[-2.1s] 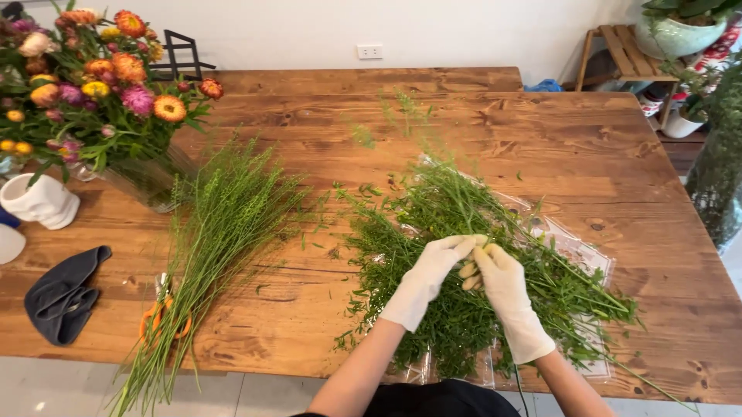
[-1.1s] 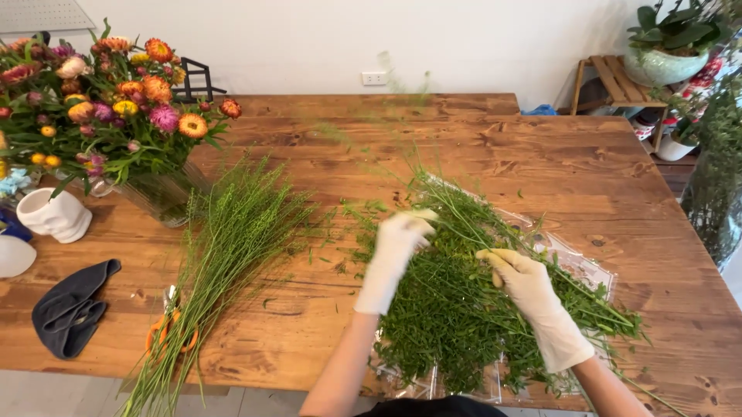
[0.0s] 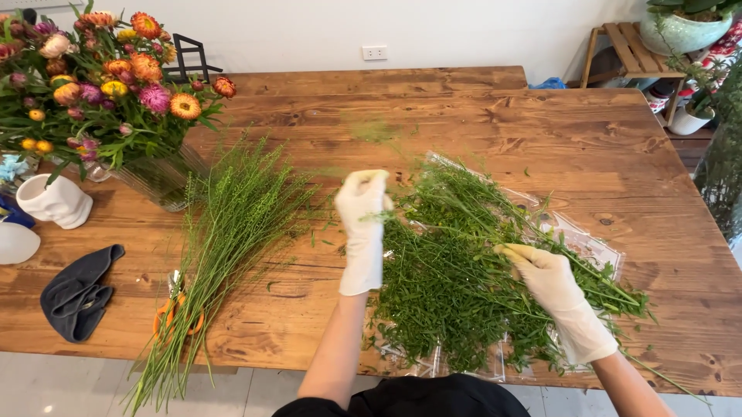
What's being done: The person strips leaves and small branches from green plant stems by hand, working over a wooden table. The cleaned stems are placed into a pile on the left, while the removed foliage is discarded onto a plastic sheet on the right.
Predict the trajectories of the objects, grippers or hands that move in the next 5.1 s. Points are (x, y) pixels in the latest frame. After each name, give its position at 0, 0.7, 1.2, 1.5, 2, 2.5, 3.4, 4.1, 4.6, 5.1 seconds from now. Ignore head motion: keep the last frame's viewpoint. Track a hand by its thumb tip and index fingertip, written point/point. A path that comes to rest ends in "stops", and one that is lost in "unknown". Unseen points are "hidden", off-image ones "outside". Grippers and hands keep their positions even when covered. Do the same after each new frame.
long branching green stem: (470, 236) (491, 237) (495, 236) (495, 237) (489, 225) (512, 227) (514, 247) (508, 252) (496, 258) (498, 267)
left hand: (385, 172)/(382, 169) (392, 175)/(405, 124) (397, 180)/(392, 174) (405, 160)/(402, 159) (394, 136)/(385, 131) (349, 113)/(361, 119) (349, 91)/(354, 107) (418, 163)/(414, 160) (421, 176)/(422, 150) (431, 181)/(434, 162)
right hand: (506, 254)/(505, 249) (526, 258)/(519, 251) (525, 262)/(522, 257) (521, 266)/(519, 261) (522, 253)/(521, 245) (552, 256)/(543, 243) (555, 268)/(539, 267) (536, 286)/(525, 289) (531, 293)/(518, 301) (528, 302)/(518, 314)

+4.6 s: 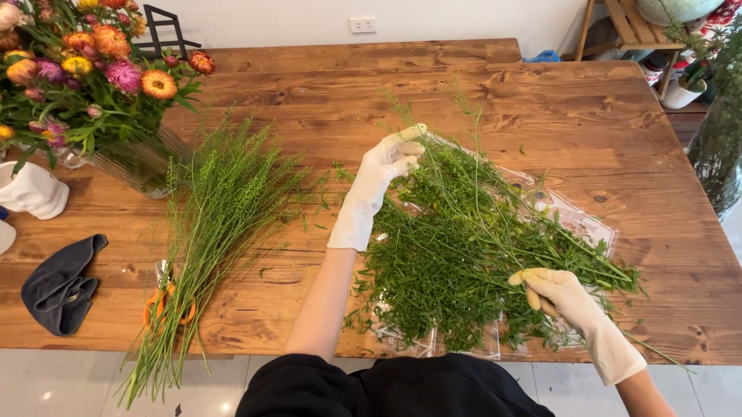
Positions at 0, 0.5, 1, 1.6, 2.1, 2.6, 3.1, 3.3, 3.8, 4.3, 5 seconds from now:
long branching green stem: (493, 241) (495, 250) (493, 247) (491, 251) (493, 249) (498, 247) (462, 217) (465, 218) (406, 186) (192, 201) hidden
left hand: (416, 159)/(416, 131) (426, 164)/(429, 144) (409, 159)/(405, 157) (471, 216)/(463, 222) (444, 204)/(450, 195) (406, 177)/(421, 167) (462, 219)/(467, 216) (462, 220)/(469, 237) (402, 151)/(426, 161) (202, 194)/(211, 194) (186, 248)/(182, 232)
right hand: (527, 275)/(515, 282) (524, 284)/(514, 295) (525, 279)/(514, 292) (509, 278)/(496, 286) (508, 274)/(495, 283) (512, 271)/(497, 278) (464, 233)/(454, 250) (466, 231)/(456, 249) (419, 230)/(413, 247) (484, 283)/(476, 284) (523, 279)/(524, 274)

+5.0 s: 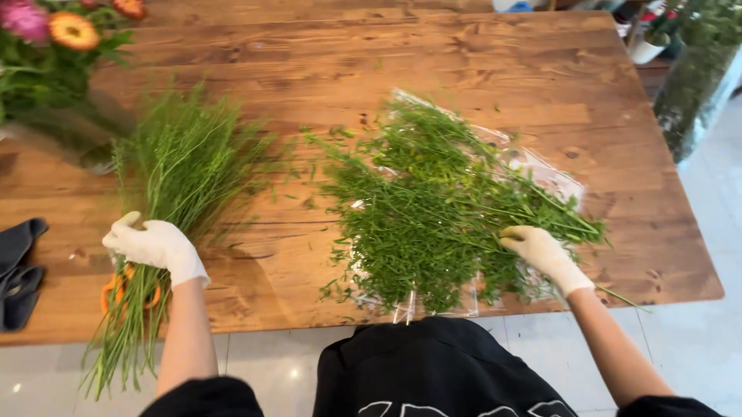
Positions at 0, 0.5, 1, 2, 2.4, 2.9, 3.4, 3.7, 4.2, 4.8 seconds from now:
long branching green stem: (493, 234) (542, 209) (537, 197) (450, 195) (421, 214) (443, 214) (412, 204) (401, 207) (431, 218) (423, 218)
left hand: (144, 233)/(137, 216) (340, 195)/(349, 185) (433, 187)/(429, 184) (447, 182)/(445, 182) (419, 191)/(391, 199) (447, 205)/(447, 205) (401, 170)/(406, 172) (402, 176)/(390, 168) (436, 195)/(408, 200) (397, 186)/(406, 194)
right hand: (501, 242)/(502, 236) (542, 201)/(540, 200) (584, 176)/(582, 173) (459, 208)/(462, 198) (444, 221)/(442, 213) (468, 203)/(468, 206) (493, 180)/(501, 169) (526, 185)/(509, 188) (442, 227)/(444, 251) (547, 250)/(533, 260)

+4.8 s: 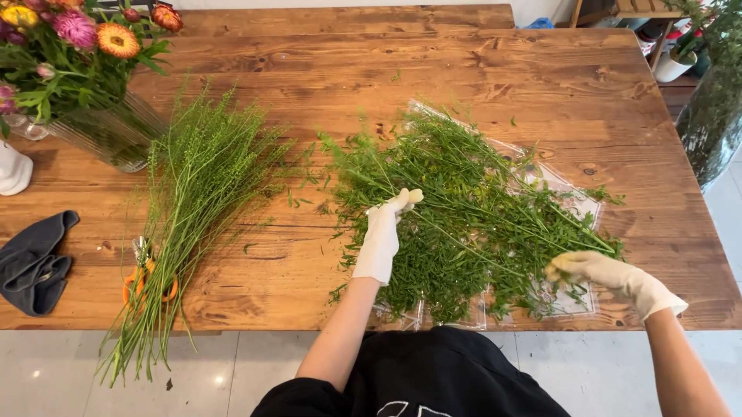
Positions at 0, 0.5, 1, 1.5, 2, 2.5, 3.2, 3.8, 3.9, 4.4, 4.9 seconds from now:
long branching green stem: (431, 224) (436, 223) (449, 224) (440, 231) (428, 235) (431, 215) (425, 218) (436, 224) (436, 214) (439, 221) (439, 220)
left hand: (408, 191)/(416, 199) (428, 201)/(433, 208) (449, 215)/(460, 216) (424, 210)/(408, 200) (430, 210)/(417, 210) (437, 206)/(429, 202) (425, 198)/(428, 205) (384, 159)/(380, 159) (364, 163)/(363, 159) (432, 214)/(421, 211) (422, 191)/(427, 187)
right hand: (556, 263)/(541, 272) (452, 240)/(453, 232) (469, 235)/(468, 231) (472, 266)/(465, 254) (475, 295)/(476, 268) (437, 210)/(412, 228) (424, 224)/(424, 240) (452, 237)/(445, 246) (468, 229)/(457, 234) (444, 243)/(444, 235) (448, 257)/(450, 244)

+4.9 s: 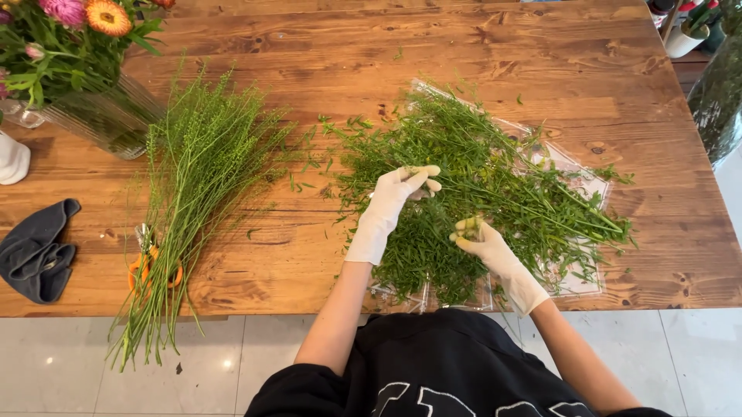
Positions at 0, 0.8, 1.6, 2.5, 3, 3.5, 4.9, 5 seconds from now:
long branching green stem: (446, 203) (432, 185) (437, 201) (445, 198) (447, 200) (439, 181) (446, 189) (455, 188)
left hand: (430, 173)/(435, 169) (431, 173)/(427, 179) (377, 181)/(379, 182) (444, 196)/(442, 174) (426, 170)/(441, 170) (440, 173)/(446, 166) (382, 147)/(387, 147) (407, 173)/(408, 170)
right hand: (456, 241)/(457, 227) (430, 196)/(433, 202) (451, 219)/(455, 219) (459, 206)/(458, 201) (476, 236)/(465, 210) (440, 182)/(439, 174) (461, 200)/(451, 202) (468, 191)/(460, 192)

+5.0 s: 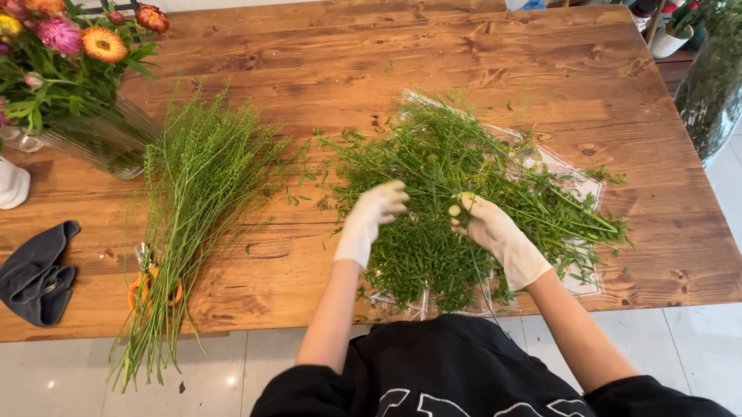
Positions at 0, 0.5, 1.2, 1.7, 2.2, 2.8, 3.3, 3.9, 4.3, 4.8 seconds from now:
long branching green stem: (450, 195) (447, 199) (435, 179) (443, 210) (461, 202) (486, 184) (471, 185) (461, 196) (461, 194) (451, 205)
left hand: (400, 182)/(402, 178) (430, 178)/(434, 180) (432, 167)/(436, 160) (397, 164)/(410, 164) (425, 162)/(400, 148) (427, 177)/(416, 163) (420, 149)/(427, 144) (425, 153)/(430, 166) (400, 147)/(391, 135) (399, 150)/(396, 167)
right hand: (463, 197)/(455, 198) (459, 213)/(450, 203) (429, 176)/(426, 182) (447, 222)/(448, 225) (468, 217)/(463, 213) (493, 202)/(480, 199) (481, 209)/(469, 214) (478, 224)/(473, 233) (483, 229)/(477, 239) (476, 230)/(472, 239)

